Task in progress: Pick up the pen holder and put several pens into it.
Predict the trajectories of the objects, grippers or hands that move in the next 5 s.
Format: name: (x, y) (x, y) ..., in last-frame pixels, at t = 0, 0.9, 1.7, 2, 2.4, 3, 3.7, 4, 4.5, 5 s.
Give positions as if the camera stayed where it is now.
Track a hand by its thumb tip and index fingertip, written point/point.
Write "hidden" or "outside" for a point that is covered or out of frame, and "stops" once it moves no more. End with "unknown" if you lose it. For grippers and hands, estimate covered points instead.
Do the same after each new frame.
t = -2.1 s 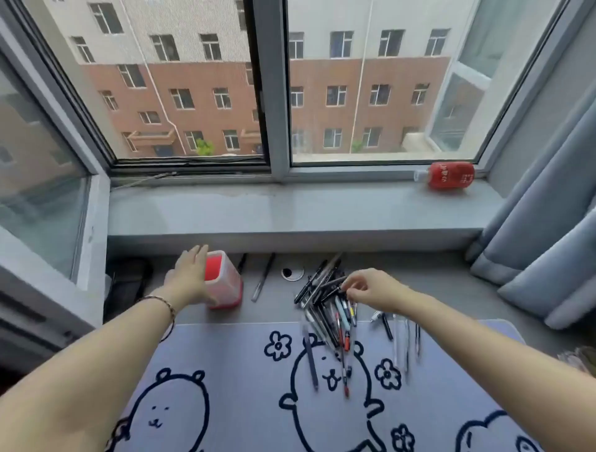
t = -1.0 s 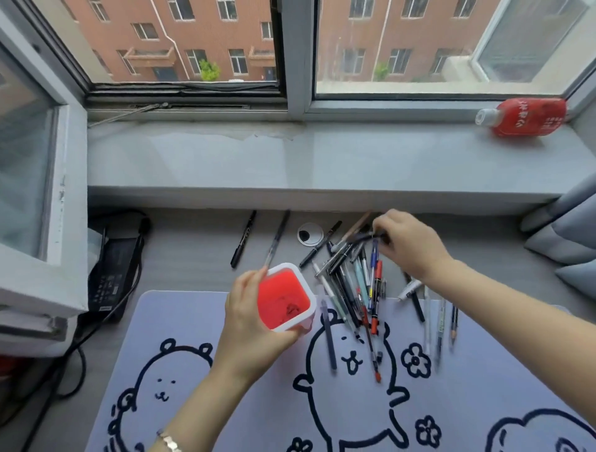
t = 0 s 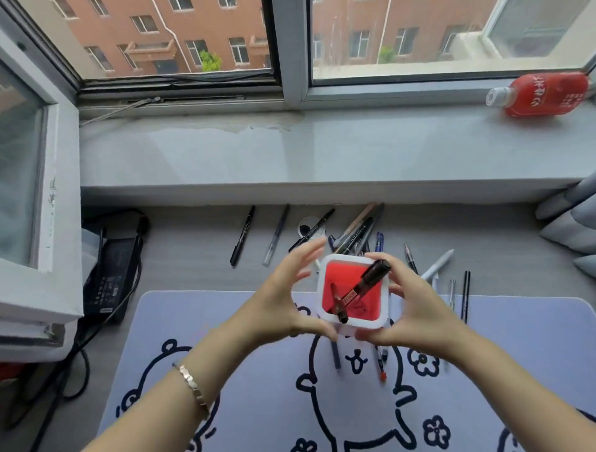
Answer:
white and red pen holder: (353, 293) (380, 268) (403, 313) (423, 292) (424, 269) (430, 274) (404, 329) (414, 320) (436, 310) (418, 322)
thick black marker: (365, 283) (393, 262) (403, 336) (433, 316) (433, 288) (438, 293) (401, 357) (418, 343) (435, 329) (418, 345)
black pen and translucent grey pen pair: (260, 236) (260, 221) hidden hidden hidden hidden hidden hidden hidden hidden
black pen and pink pen pair: (332, 226) (332, 226) (332, 226) (332, 226) (347, 211) (339, 216) hidden hidden hidden hidden
bunch of black and clear pens: hidden (357, 238) (357, 238) (357, 238) (357, 238) (357, 238) (357, 238) (357, 238) (348, 236) (365, 327)
left hand: (340, 332)/(329, 242) (257, 242)/(257, 249) (400, 278)/(401, 250) (329, 250)/(320, 224) (320, 225)/(324, 224) (333, 252)/(333, 257) (394, 292)/(381, 298) (363, 252)/(364, 230) (337, 259)/(338, 252) (343, 332)/(347, 330)
right hand: (351, 339)/(354, 258) (366, 301)/(386, 243) (377, 352)/(407, 279) (410, 330)/(436, 265) (409, 301)/(440, 243) (414, 306)/(445, 249) (378, 367)/(409, 289) (400, 362)/(430, 287) (415, 343)/(450, 279) (403, 361)/(431, 286)

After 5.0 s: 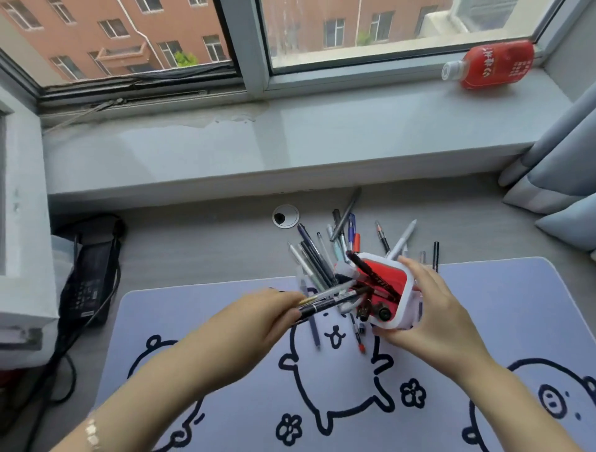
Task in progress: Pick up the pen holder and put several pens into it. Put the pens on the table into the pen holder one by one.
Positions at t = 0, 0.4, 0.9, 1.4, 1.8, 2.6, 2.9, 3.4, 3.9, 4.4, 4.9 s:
white and red pen holder: (382, 291) (369, 303) (327, 322) (302, 331) (301, 333) (301, 336) (305, 337) (251, 311) (248, 319) (292, 323) (286, 322)
thick black marker: (383, 312) (371, 333) (346, 347) (324, 348) (324, 347) (329, 347) (309, 334) (279, 314) (274, 322) (310, 343) (284, 334)
black pencil and clear pen pair: (430, 258) (430, 258) (430, 258) (431, 288) (449, 243) (373, 317) hidden hidden hidden hidden hidden
clear-capped pens bunch: (305, 266) (305, 266) (305, 266) (305, 266) (305, 266) (305, 266) (305, 266) (297, 258) (307, 243) (321, 303) hidden
left hand: (304, 305)/(312, 304) (367, 283)/(359, 254) (341, 370)/(317, 269) (319, 375)/(278, 289) (324, 376)/(278, 292) (327, 376)/(276, 296) (340, 383)/(301, 284) (283, 344)/(221, 273) (282, 348)/(218, 279) (316, 360)/(271, 275) (319, 354)/(266, 279)
right hand: (370, 329)/(392, 256) (343, 349)/(373, 263) (340, 384)/(336, 273) (429, 289)/(441, 281) (429, 237)/(422, 237) (384, 305)/(363, 303) (296, 327)/(289, 303) (310, 263)/(310, 266) (309, 256)/(311, 257) (307, 307)/(300, 301) (299, 332)/(290, 288)

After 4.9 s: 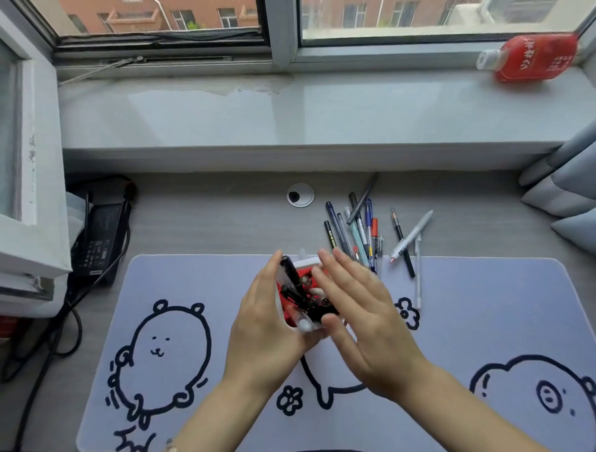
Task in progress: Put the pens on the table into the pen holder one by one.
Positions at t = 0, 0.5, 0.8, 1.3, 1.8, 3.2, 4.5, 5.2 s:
white and red pen holder: (304, 294) (251, 293) (242, 299) (254, 290) (316, 270) (322, 294) (322, 287) (339, 297)
thick black marker: (300, 305) (276, 295) (268, 300) (282, 293) (341, 279) hidden (349, 289) (369, 296)
black pen and frosted purple pen pair: hidden (324, 267) (346, 255) (319, 283) (404, 213) hidden hidden hidden
pair of white pens: (412, 237) (412, 237) (412, 237) (412, 237) (412, 237) (412, 237) (443, 232) (419, 243)
left hand: (334, 328)/(287, 250) (288, 315)/(225, 252) (278, 323)/(214, 258) (289, 319)/(227, 250) (336, 301)/(293, 225) (362, 320)/(316, 243) (348, 325)/(300, 238) (371, 337)/(318, 245)
right hand: (321, 302)/(312, 260) (346, 270)/(340, 261) (347, 237)/(344, 227) (306, 264)/(315, 259) (404, 182)/(435, 136) (318, 293)/(310, 232) (432, 213)/(428, 215) (399, 224)/(402, 218)

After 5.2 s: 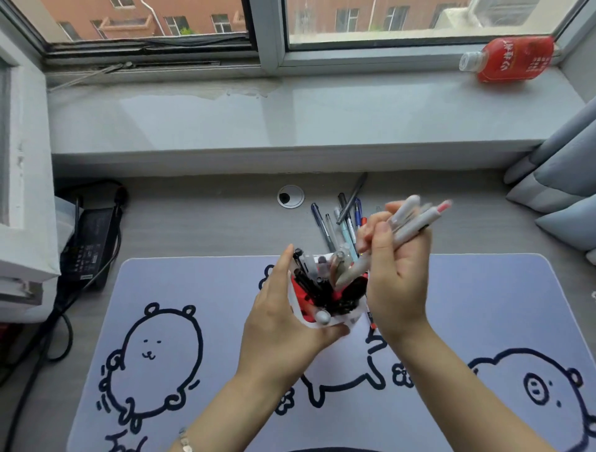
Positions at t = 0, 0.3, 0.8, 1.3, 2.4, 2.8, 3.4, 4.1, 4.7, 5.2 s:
white and red pen holder: (324, 294) (323, 297) (339, 298) (298, 272) (292, 294) (326, 307) (315, 294) (286, 289) (311, 299) (310, 304)
thick black marker: (353, 292) (345, 288) (331, 282) (319, 276) (313, 298) hidden hidden hidden hidden hidden
pair of white pens: (395, 238) (381, 269) (343, 259) (313, 251) (307, 269) hidden hidden hidden hidden hidden
pair of black and clear gel pens: hidden hidden hidden (388, 242) (416, 239) (373, 269) hidden hidden hidden hidden
blue pen and red pen pair: (360, 214) (360, 214) (360, 214) (360, 214) (360, 214) (360, 214) (360, 214) (365, 243) (436, 230) (349, 277)
left hand: (356, 333)/(303, 243) (353, 333)/(298, 246) (366, 342)/(322, 250) (329, 300)/(272, 228) (323, 321)/(265, 247) (362, 331)/(300, 251) (351, 321)/(293, 245) (320, 308)/(258, 238) (347, 324)/(286, 246) (342, 323)/(287, 249)
right hand: (379, 221)/(380, 214) (357, 261)/(408, 209) (372, 279)/(361, 247) (380, 217)/(377, 204) (405, 217)/(402, 205) (351, 263)/(349, 259) (334, 307)/(334, 267) (366, 231)/(378, 216) (448, 194)/(457, 167) (331, 281)/(328, 272)

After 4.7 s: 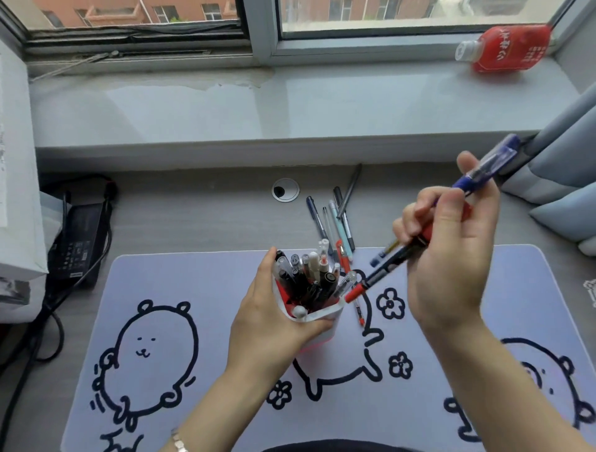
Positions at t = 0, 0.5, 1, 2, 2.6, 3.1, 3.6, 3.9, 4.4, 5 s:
white and red pen holder: (308, 294) (307, 298) (313, 298) (256, 279) (270, 283) (308, 290) (309, 295) (315, 298) (305, 301) (282, 289)
blue pen and red pen pair: (435, 222) (344, 276) (338, 299) (246, 268) (263, 276) (313, 293) (315, 298) hidden hidden hidden
dark blue pen and clear pen pair: (319, 219) (319, 219) (319, 219) (318, 223) (378, 194) (342, 282) (337, 285) (346, 281) hidden hidden
left hand: (345, 318)/(282, 241) (340, 318)/(283, 243) (348, 327)/(291, 248) (289, 296)/(211, 233) (302, 304)/(233, 236) (336, 324)/(278, 242) (343, 330)/(279, 246) (348, 330)/(290, 243) (332, 330)/(286, 245) (313, 310)/(279, 244)
right hand: (448, 185)/(457, 157) (328, 275)/(325, 266) (331, 292)/(339, 265) (323, 222)/(328, 221) (363, 191)/(365, 193) (310, 299)/(316, 245) (327, 279)/(334, 236) (314, 292)/(321, 251) (311, 302)/(311, 251) (258, 302)/(262, 245)

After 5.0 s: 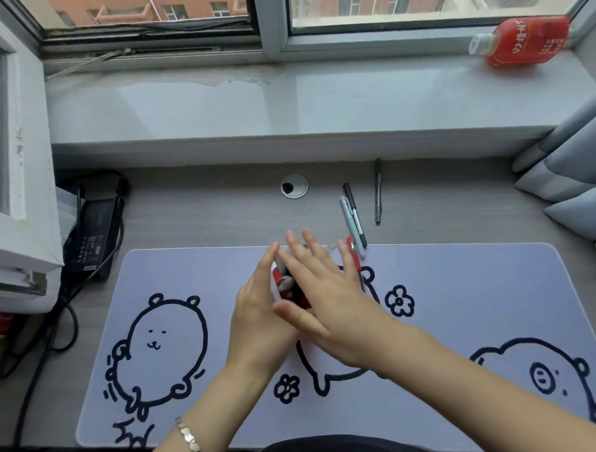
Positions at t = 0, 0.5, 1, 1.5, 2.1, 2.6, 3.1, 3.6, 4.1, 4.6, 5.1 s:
white and red pen holder: (292, 284) (289, 285) (288, 281) (301, 277) (306, 286) (306, 286) (306, 286) (306, 286) (306, 286) (297, 280) (302, 230)
blue pen and red pen pair: hidden (296, 282) (294, 280) (288, 278) hidden hidden hidden hidden hidden (284, 281) (291, 233)
light teal pen: (352, 226) (352, 226) (320, 209) (405, 251) hidden hidden hidden hidden hidden hidden hidden
red-capped gel pen: (355, 258) (355, 280) (332, 214) (419, 254) (398, 252) (330, 294) (409, 264) (332, 263) (316, 276) (314, 271) (318, 208)
black-capped white pen: (355, 214) (355, 214) (355, 214) (355, 214) (355, 214) (355, 214) (355, 214) (355, 214) (355, 214) (355, 214) (360, 177)
dark grey pen: (378, 191) (378, 191) (378, 191) (378, 191) (378, 191) (378, 191) (378, 191) (378, 191) (378, 191) (378, 191) (377, 170)
left hand: (322, 305)/(288, 239) (325, 316)/(271, 242) (323, 309)/(271, 240) (327, 309)/(287, 223) (305, 256)/(311, 241) (297, 258)/(305, 229) (297, 257)/(306, 232) (296, 257)/(306, 233) (304, 262)/(304, 223) (313, 307)/(290, 231) (319, 249)/(295, 186)
right hand: (268, 295)/(272, 240) (352, 252)/(350, 247) (332, 223)/(334, 221) (395, 254)/(396, 254) (361, 253)/(384, 204) (319, 279)/(309, 265) (398, 236)/(386, 227) (325, 257)/(333, 226) (313, 268)/(306, 255) (322, 227)/(326, 249) (365, 184)/(366, 180)

